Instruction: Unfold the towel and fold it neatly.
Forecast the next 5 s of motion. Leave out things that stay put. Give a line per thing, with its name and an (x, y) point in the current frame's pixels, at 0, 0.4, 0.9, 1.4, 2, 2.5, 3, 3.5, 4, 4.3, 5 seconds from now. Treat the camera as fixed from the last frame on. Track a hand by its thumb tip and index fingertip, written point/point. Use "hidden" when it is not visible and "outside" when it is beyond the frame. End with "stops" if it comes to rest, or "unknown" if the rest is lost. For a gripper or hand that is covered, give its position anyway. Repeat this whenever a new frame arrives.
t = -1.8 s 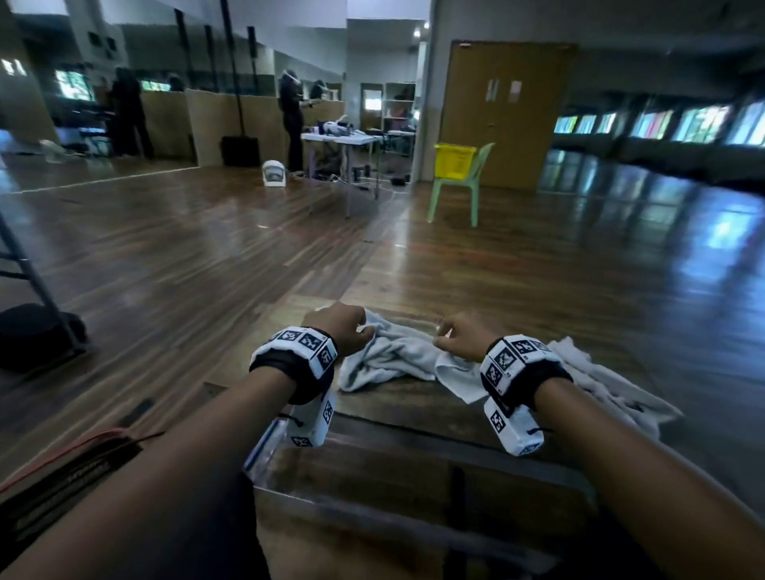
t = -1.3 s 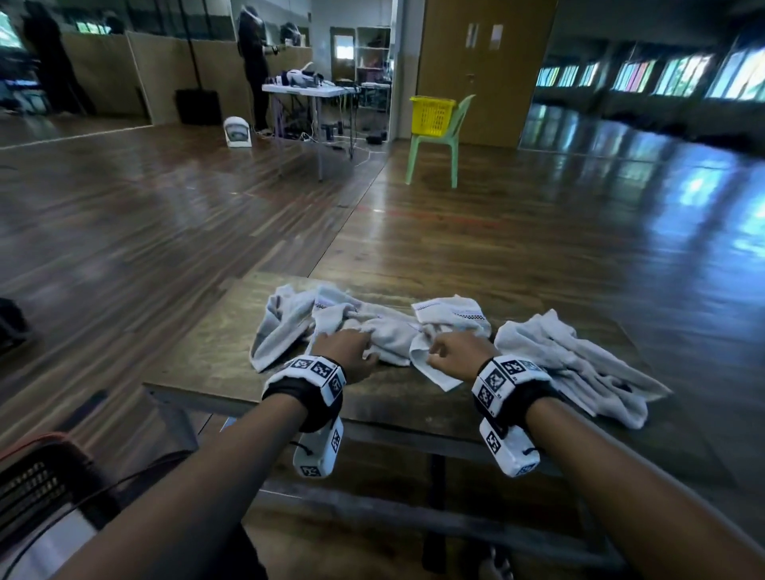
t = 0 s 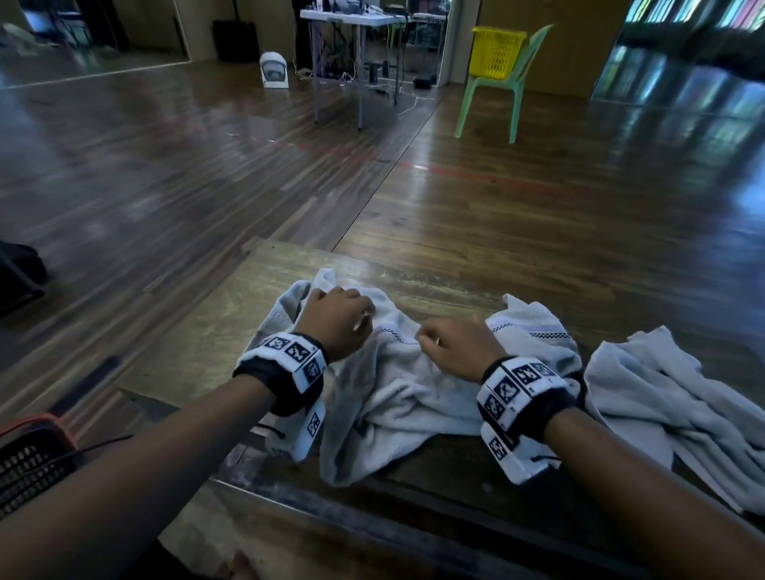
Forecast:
white towel with checkered stripe: (394, 389) (392, 390) (395, 372) (459, 242) (635, 77) hidden (588, 82) (512, 58) (513, 158) (448, 411) (426, 455)
left hand: (372, 314)/(374, 309) (350, 300)/(349, 298) (356, 261)/(361, 261) outside unknown
right hand: (422, 334)/(420, 345) (391, 306)/(383, 297) (402, 280)/(405, 284) (569, 19)/(564, 23) unknown

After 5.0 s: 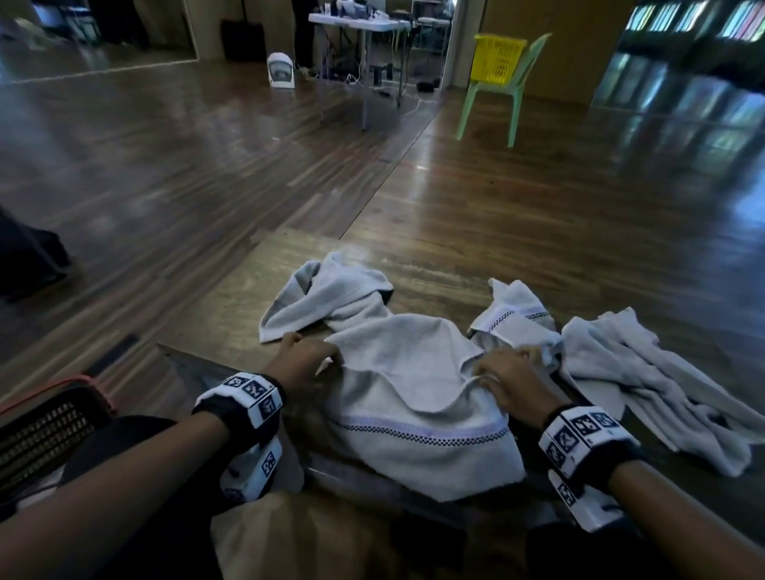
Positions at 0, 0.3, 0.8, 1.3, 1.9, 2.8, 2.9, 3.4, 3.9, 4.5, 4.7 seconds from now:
white towel with checkered stripe: (418, 401) (416, 404) (421, 430) (423, 421) (422, 406) (444, 417) (444, 418) (452, 418) (453, 419) (438, 411) (436, 416)
left hand: (332, 372)/(338, 368) (339, 407)/(341, 395) (345, 393)/(349, 391) (367, 364)/(362, 362) (363, 360)/(358, 360) (375, 378)/(370, 380) (377, 368)/(369, 373) (377, 420)/(376, 410) (388, 398)/(381, 399) (368, 357)/(366, 358) (363, 362)/(361, 356)
right hand: (480, 376)/(476, 385) (472, 411)/(463, 412) (495, 403)/(486, 407) (467, 349)/(466, 349) (478, 349)/(476, 354) (498, 359)/(496, 364) stops

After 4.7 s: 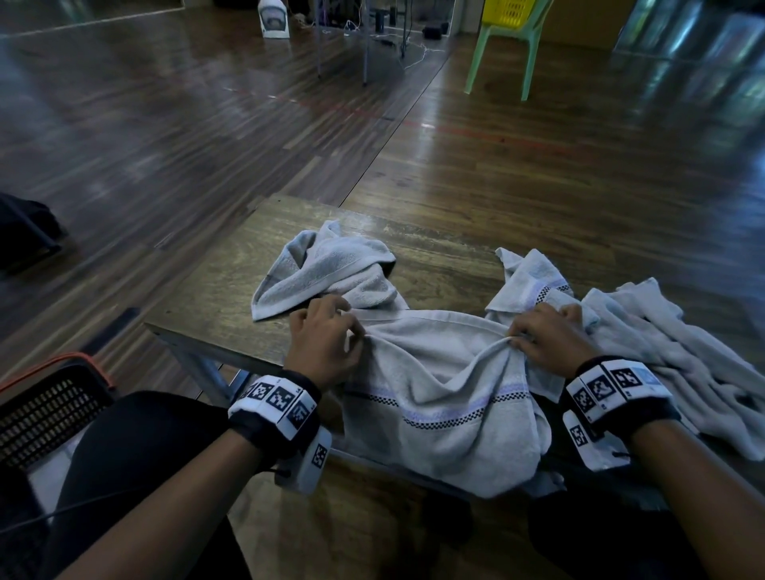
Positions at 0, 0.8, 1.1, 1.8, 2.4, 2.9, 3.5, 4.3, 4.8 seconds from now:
white towel with checkered stripe: (440, 397) (434, 392) (434, 395) (431, 391) (456, 402) (475, 169) (427, 360) (428, 336) (430, 334)
left hand: (362, 342)/(359, 335) (358, 318)/(352, 317) (348, 315)/(341, 317) (323, 306)/(326, 304) (282, 265)/(284, 258) (259, 47)/(273, 37) (304, 379)/(315, 374) (358, 284)/(362, 277) (353, 277)/(354, 278)
right hand: (510, 336)/(509, 340) (509, 336)/(512, 340) (517, 334)/(518, 339) (550, 328)/(539, 327) (679, 344)/(653, 342) outside/(731, 113) (541, 423)/(529, 423) (496, 283)/(486, 279) (513, 273)/(509, 277)

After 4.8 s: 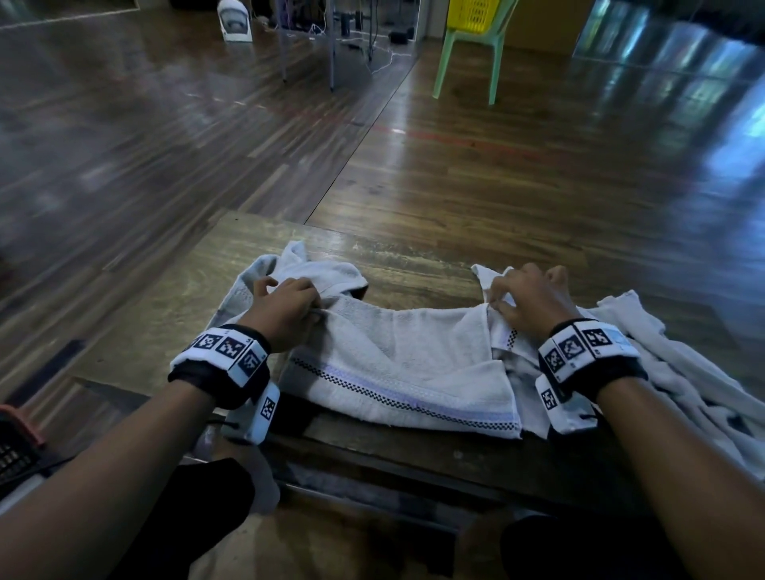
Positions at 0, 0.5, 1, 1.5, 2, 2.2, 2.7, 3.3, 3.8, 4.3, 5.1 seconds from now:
white towel with checkered stripe: (406, 368) (404, 365) (405, 359) (400, 358) (394, 349) (394, 348) (397, 349) (395, 361) (402, 381) (402, 390) (408, 284)
left hand: (318, 309)/(320, 309) (314, 311)/(317, 313) (310, 312)/(310, 312) (311, 309)/(311, 310) (305, 309)/(302, 306) (303, 308)/(301, 303) (311, 312)/(306, 308) (282, 319)/(276, 319) (281, 345)/(283, 338) (281, 353)/(278, 340) (268, 287)/(280, 280)
right hand: (493, 297)/(489, 300) (486, 298)/(476, 307) (490, 326)/(477, 321) (475, 331)/(471, 327) (477, 308)/(475, 314) (476, 302)/(471, 309) (483, 300)/(479, 305) (516, 336)/(520, 332) (531, 363)/(518, 335) (527, 385)/(532, 376) (550, 325)/(552, 316)

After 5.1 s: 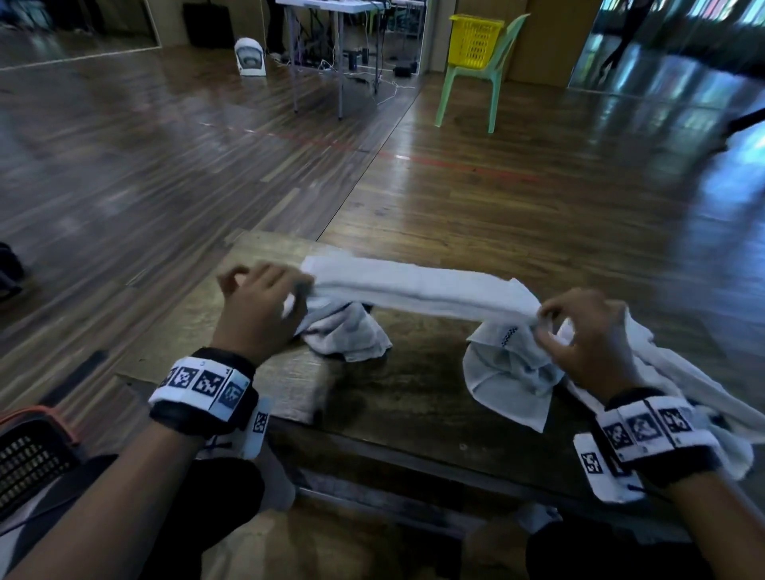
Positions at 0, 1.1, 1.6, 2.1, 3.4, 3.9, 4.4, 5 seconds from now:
white towel with checkered stripe: (418, 289) (410, 378) (374, 373) (376, 371) (410, 387) (414, 376) (414, 378) (420, 384)
left hand: (299, 291)/(308, 285) (328, 401)/(318, 408) (317, 387)/(300, 392) (318, 380)/(298, 386) (419, 462)/(410, 439) (432, 433)/(435, 423) (430, 434)/(434, 425) (439, 424)/(441, 421)
right hand: (541, 325)/(543, 317) (482, 441)/(479, 429) (378, 355)/(379, 346) (334, 320)/(329, 306) (451, 374)/(469, 376) (452, 339)/(455, 337) (453, 341)/(457, 341) (464, 344)/(463, 344)

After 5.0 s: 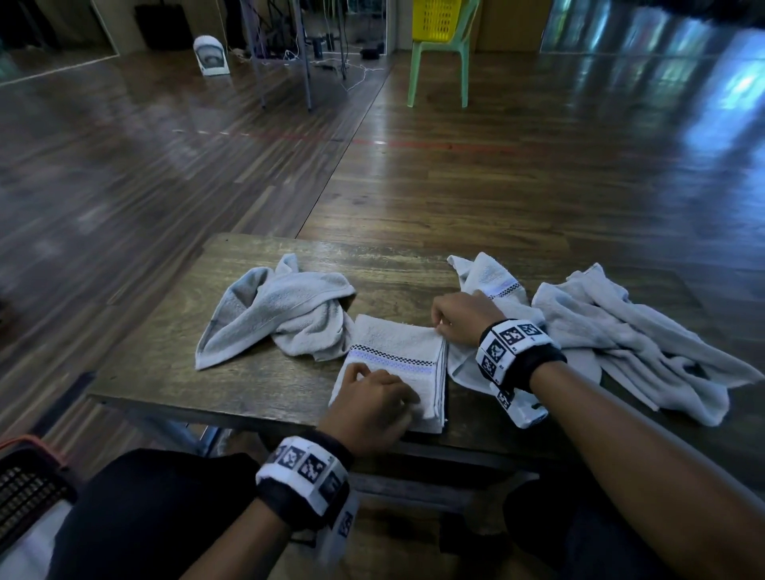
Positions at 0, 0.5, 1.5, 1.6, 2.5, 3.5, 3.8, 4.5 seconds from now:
white towel with checkered stripe: (394, 368) (392, 376) (416, 412) stops
left hand: (413, 406)/(417, 403) (379, 343)/(395, 327) (379, 370)/(385, 360) (373, 370)/(380, 365) (365, 362)/(368, 363) (404, 393)/(388, 375) (385, 390)/(377, 349) (362, 398)/(349, 413)
right hand: (438, 324)/(437, 324) (434, 439)/(425, 434) (440, 365)/(440, 356) (441, 365)/(441, 358) (444, 358)/(441, 359) (423, 392)/(426, 357) (430, 382)/(436, 346) (452, 392)/(463, 416)

